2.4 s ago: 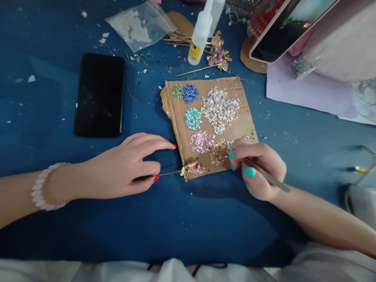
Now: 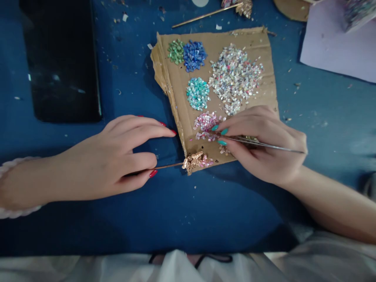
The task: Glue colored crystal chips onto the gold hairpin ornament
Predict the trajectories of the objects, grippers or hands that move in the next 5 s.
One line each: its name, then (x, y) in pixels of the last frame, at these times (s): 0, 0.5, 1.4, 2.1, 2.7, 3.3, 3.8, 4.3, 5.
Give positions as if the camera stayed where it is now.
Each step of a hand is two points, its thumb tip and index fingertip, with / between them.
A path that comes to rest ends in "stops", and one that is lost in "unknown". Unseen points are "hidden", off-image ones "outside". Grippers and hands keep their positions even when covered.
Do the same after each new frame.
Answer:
metal tweezers: (254, 143) (256, 141) (265, 163) (262, 164) (262, 167) (262, 176) (266, 171) (261, 166) (263, 166)
left hand: (149, 163)/(145, 169) (148, 163)/(145, 167) (153, 169)/(145, 166) (153, 171)/(144, 167) (151, 172)/(144, 168) stops
right hand: (220, 137)/(221, 141) (220, 137)/(220, 140) (225, 150)/(226, 158) (221, 152)/(224, 157) (222, 152)/(222, 154) (224, 157)/(223, 162) (223, 156)/(225, 162) (220, 154)/(221, 156) (220, 155)/(221, 158)

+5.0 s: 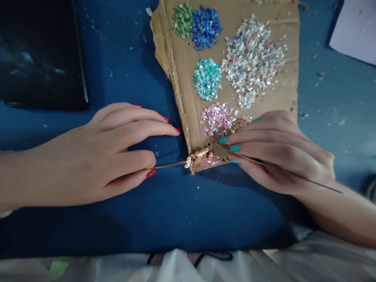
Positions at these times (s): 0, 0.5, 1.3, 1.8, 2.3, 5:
metal tweezers: (282, 170) (278, 168) (268, 166) (266, 161) (265, 164) (262, 170)
left hand: (148, 170)/(144, 165) (146, 165)/(145, 165) (149, 160)/(147, 167) (149, 162)/(147, 168) (147, 164)/(149, 168) unknown

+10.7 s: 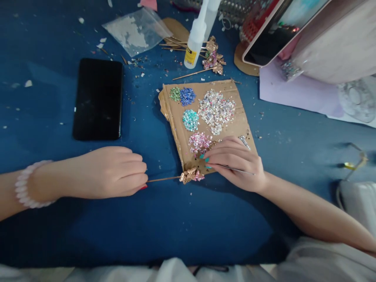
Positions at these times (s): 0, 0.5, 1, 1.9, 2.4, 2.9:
metal tweezers: (228, 167) (228, 166) (227, 168) (232, 182) (229, 184) (228, 184)
right hand: (206, 164)/(207, 164) (205, 164)/(208, 162) (204, 165)/(206, 164) (206, 177)/(208, 175) (203, 176)/(206, 175) (202, 177)/(205, 177)

